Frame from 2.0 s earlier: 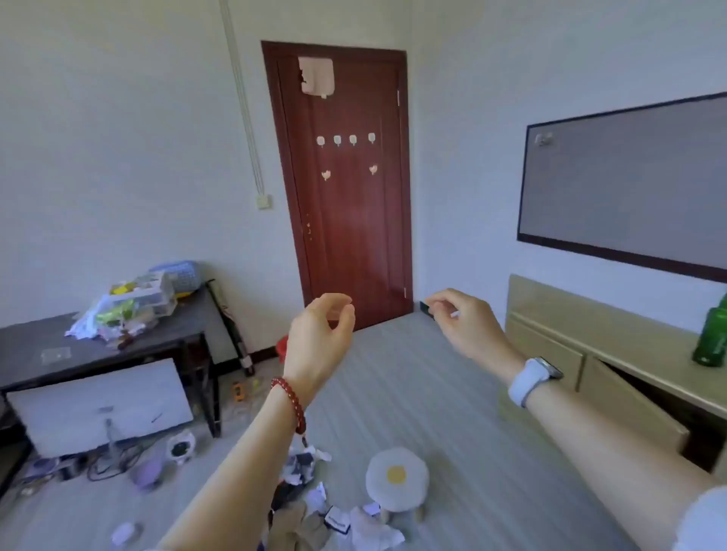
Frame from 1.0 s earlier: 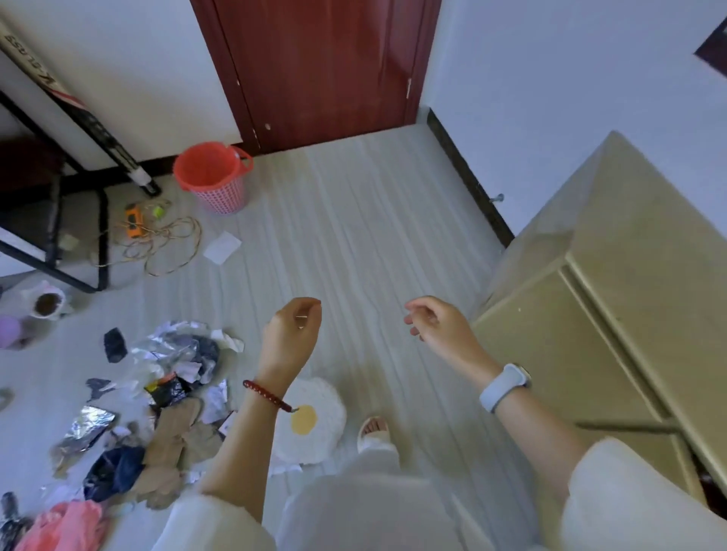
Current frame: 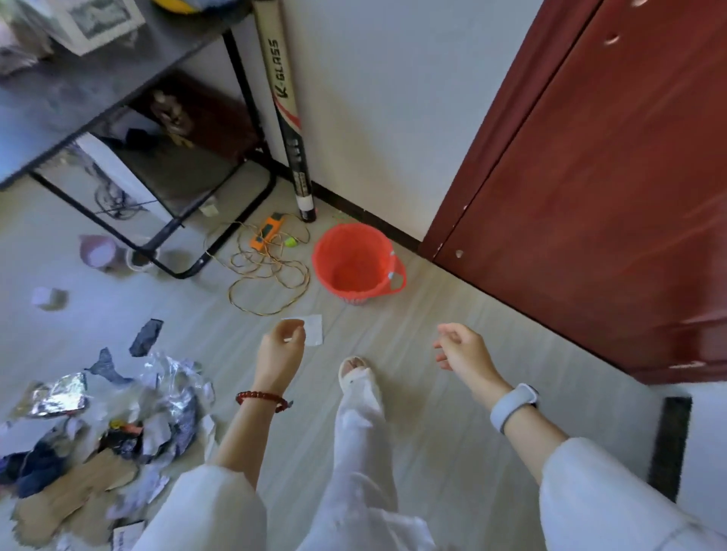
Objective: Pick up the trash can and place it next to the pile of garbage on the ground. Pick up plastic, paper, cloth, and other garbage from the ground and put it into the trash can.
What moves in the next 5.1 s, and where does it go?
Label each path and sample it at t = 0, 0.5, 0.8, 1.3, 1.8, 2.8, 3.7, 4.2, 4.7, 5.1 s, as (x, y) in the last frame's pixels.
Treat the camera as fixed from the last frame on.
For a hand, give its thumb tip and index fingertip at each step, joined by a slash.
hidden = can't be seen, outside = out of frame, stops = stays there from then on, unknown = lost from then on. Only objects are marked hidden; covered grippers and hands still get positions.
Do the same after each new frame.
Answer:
red-lined trash can: (354, 262) (356, 268) (364, 278) (317, 302) (200, 440) outside outside outside stops
left hand: (300, 330)/(306, 324) (321, 256)/(310, 248) (323, 262)/(310, 255) (251, 314)/(248, 316) outside outside outside outside outside outside
right hand: (441, 336)/(433, 330) (385, 257)/(386, 252) (386, 261)/(390, 251) (318, 244)/(320, 250) (158, 372)/(157, 373) outside outside outside outside outside

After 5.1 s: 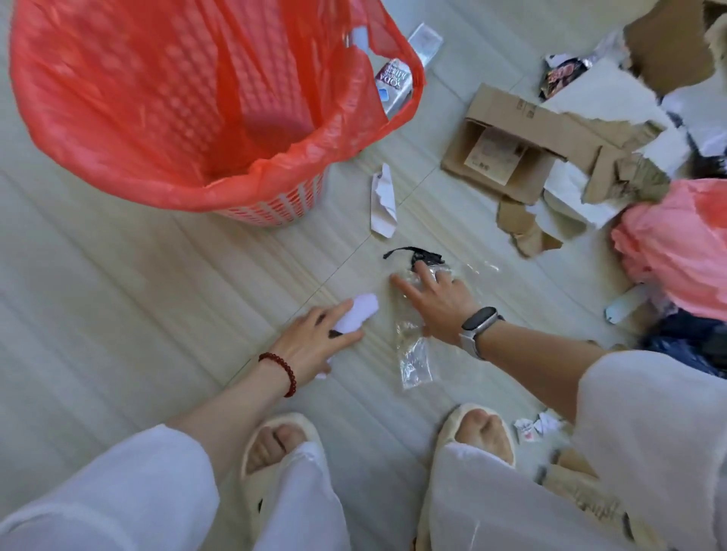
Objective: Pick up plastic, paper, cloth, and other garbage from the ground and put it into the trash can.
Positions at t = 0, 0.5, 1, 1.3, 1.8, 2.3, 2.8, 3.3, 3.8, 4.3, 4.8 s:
white paper scrap: (353, 315) (361, 267) (192, 130) hidden hidden hidden hidden hidden hidden hidden hidden
clear plastic bag: (417, 335) (449, 297) outside (283, 172) stops
folded white paper strip: (383, 202) (383, 202) (383, 202) (383, 202) (383, 202) (383, 202) (433, 273) (568, 115) (465, 110) hidden hidden
black bubble wrap scrap: (425, 261) (425, 261) (425, 261) (425, 261) (425, 261) (442, 307) (488, 311) (711, 22) (271, 143) hidden hidden
dark blue plastic bag: (691, 344) (691, 344) (691, 344) (691, 344) (691, 344) (691, 344) (691, 344) (691, 344) (691, 344) (691, 344) (669, 333)
left hand: (303, 394)/(348, 339) (319, 313)/(363, 283) (163, 41)/outside (235, 164)/(229, 155) (311, 251)/(316, 211) (407, 265)/(422, 225) (385, 318)/(401, 299) (538, 126)/(543, 109) (469, 177)/(463, 149) (568, 357)/(579, 328) (592, 349)/(606, 293)
right hand: (421, 325)/(396, 272) (467, 275)/(470, 234) outside (285, 52)/outside (530, 226)/(515, 198) (452, 338)/(429, 306) (505, 327)/(500, 317) (677, 50)/(689, 24) (638, 105)/(614, 80) (722, 438)/outside (691, 353)/(709, 321)

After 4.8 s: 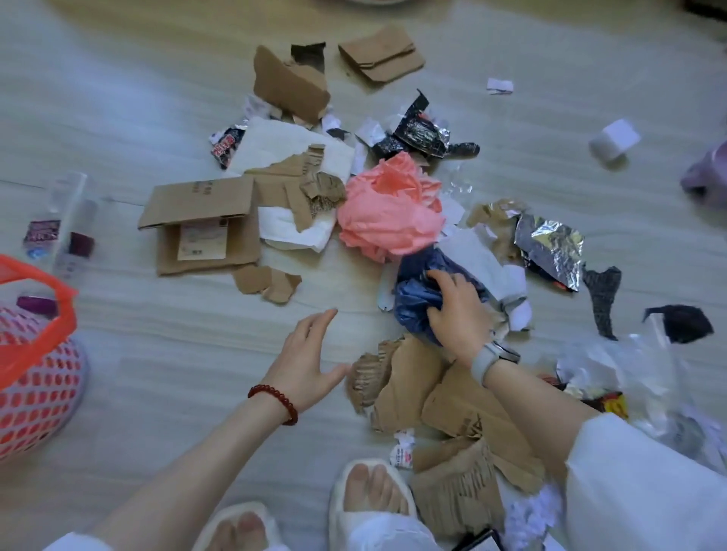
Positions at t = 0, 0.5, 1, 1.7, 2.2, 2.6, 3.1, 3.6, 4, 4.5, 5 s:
red-lined trash can: (34, 364) (34, 364) (34, 364) (34, 364) outside (159, 280) (107, 316) stops
dark blue plastic bag: (425, 293) (326, 353) (276, 351) outside (114, 290) stops
translucent white plastic pouch: (475, 259) (475, 259) (448, 274) hidden hidden hidden hidden hidden hidden hidden hidden
pink plastic bag: (392, 208) (392, 208) (392, 208) (392, 208) (392, 208) (392, 208) (392, 206) (390, 243) (404, 245) (369, 246) (372, 242)
left hand: (351, 360)/(336, 304) (321, 347)/(322, 319) (257, 343)/(263, 314) outside outside (75, 519)/(107, 427) (383, 260)/(388, 232) (405, 220)/(333, 199) (423, 239)/(425, 220) (371, 246)/(366, 205) (372, 247)/(366, 206)
right hand: (436, 305)/(433, 270) (423, 286)/(420, 276) (455, 298)/(454, 283) outside outside (143, 376)/(190, 367) (410, 264)/(404, 225) (430, 265)/(413, 235) (433, 278)/(431, 258) (425, 322)/(417, 278) (479, 284)/(466, 281)

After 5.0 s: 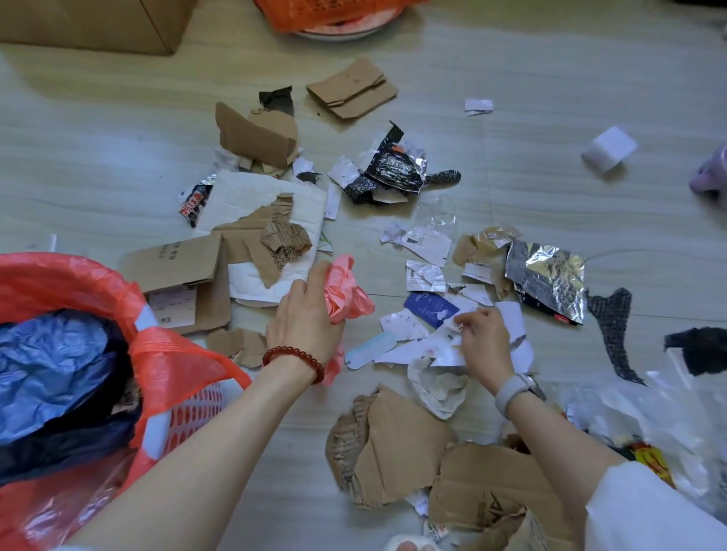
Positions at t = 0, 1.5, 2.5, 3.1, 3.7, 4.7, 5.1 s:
red-lined trash can: (97, 386) (97, 386) (97, 386) (190, 368) (110, 401) stops
pink plastic bag: (344, 295) (338, 258) outside (125, 422) (71, 435) stops
blue and white paper tags: (434, 310) (392, 291) hidden hidden hidden hidden hidden
crumpled white tissue: (437, 387) (437, 387) (437, 387) (437, 387) (437, 387) (422, 423) (440, 497)
torn brown cardboard piece: (386, 446) (386, 446) (386, 446) (386, 446) (386, 446) (383, 486) (370, 533)
printed brown cardboard piece: (494, 486) (494, 486) (494, 486) (494, 486) (494, 486) (494, 486) (500, 535)
left hand: (339, 307)/(328, 262) (327, 270)/(308, 214) (21, 521)/outside outside (87, 431)/(132, 366) (363, 423)/(365, 427) (356, 445)/(346, 462)
right hand: (469, 328)/(455, 324) (423, 302)/(420, 292) outside (112, 431)/(75, 393) (261, 355)/(245, 327) (435, 448)/(417, 435) (455, 474)/(453, 497)

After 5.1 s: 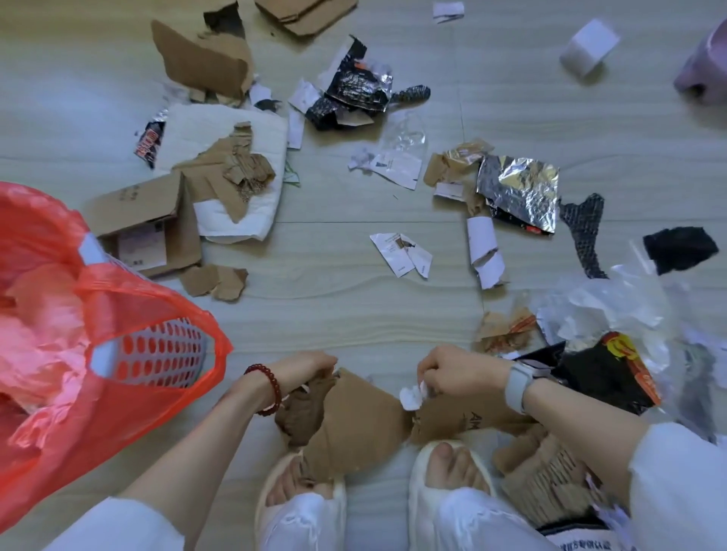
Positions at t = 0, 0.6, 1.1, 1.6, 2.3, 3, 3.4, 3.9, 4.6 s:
crumpled white tissue: (413, 395) hidden hidden hidden hidden hidden (445, 331) (145, 235) (22, 389)
torn brown cardboard piece: (344, 423) (372, 483) stops
printed brown cardboard piece: (463, 415) (479, 448) stops
small white paper scrap: hidden (381, 411) (360, 398) (368, 417) (367, 411) (337, 355) (358, 306) outside (3, 330)
printed white paper strip: hidden (464, 384) (467, 382) (457, 379) (459, 397) (439, 391) hidden hidden hidden
left hand: (334, 359)/(323, 372) (377, 422)/(376, 384) (377, 470)/(387, 435) (341, 444)/(354, 412) (346, 431)/(348, 415) (329, 359)/(334, 348) (344, 321)/(358, 277) outside (341, 245)/(347, 218)
right hand: (427, 375)/(426, 394) (483, 401)/(487, 405) (476, 404)/(478, 411) (470, 398)/(460, 359) (471, 387)/(467, 383) (432, 405)/(426, 398) (437, 334)/(444, 337) (48, 217)/(45, 233) (462, 241)/(444, 242)

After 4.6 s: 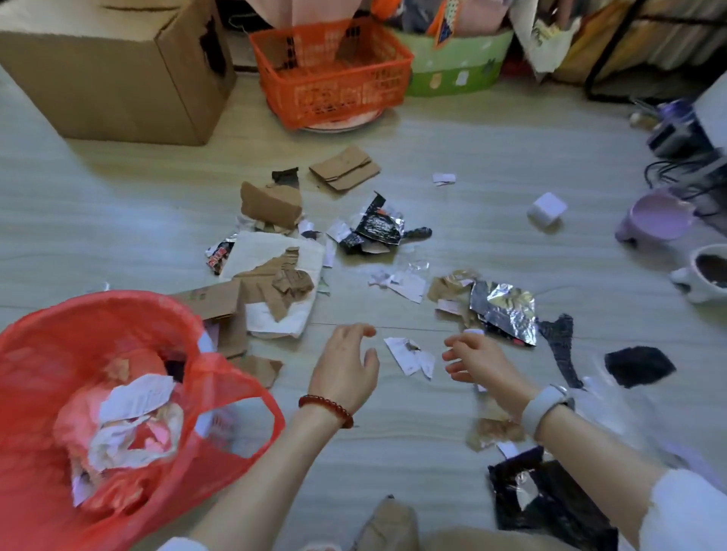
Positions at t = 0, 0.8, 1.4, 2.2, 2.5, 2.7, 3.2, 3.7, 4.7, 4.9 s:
red-lined trash can: (119, 420) (119, 420) (119, 420) (119, 420) (119, 420) (119, 420) (119, 420) (119, 420) (344, 355) (390, 313)
torn white paper label: (410, 357) (421, 371) (396, 318) (444, 346) (440, 362) (434, 364) (401, 302) (109, 325) (344, 344) (344, 344)
curled white paper strip: (474, 336) (464, 346) (433, 362) (535, 342) (519, 349) (497, 348) (472, 320) (241, 302) (307, 386) (307, 386)
silver foil wrapper: (504, 311) (504, 311) (451, 341) (529, 330) (508, 335) (485, 337) (451, 311) (196, 307) (274, 351) (274, 351)
brown packing tape scrap: (452, 293) (452, 293) (435, 310) (460, 320) (453, 339) (442, 342) (383, 321) (107, 347) hidden hidden
long black bubble wrap strip: (560, 345) (560, 345) (560, 345) (565, 320) (543, 330) (521, 336) (463, 378) (261, 404) (351, 397) (351, 397)
left hand: (372, 348)/(376, 328) (386, 389)/(404, 379) (379, 331)/(379, 328) (433, 338)/(447, 327) (416, 357)/(437, 343) (411, 353)/(422, 351) (387, 303)/(400, 284) (83, 350)/(87, 308) (238, 379)/(206, 334) (300, 313)/(282, 278)
right hand: (459, 349)/(446, 349) (474, 368)/(470, 340) (436, 391)/(446, 358) (542, 359)/(537, 344) (526, 364)/(520, 337) (510, 365)/(500, 338) (456, 330)/(456, 312) (212, 321)/(211, 265) (414, 354)/(422, 359) (459, 316)/(461, 321)

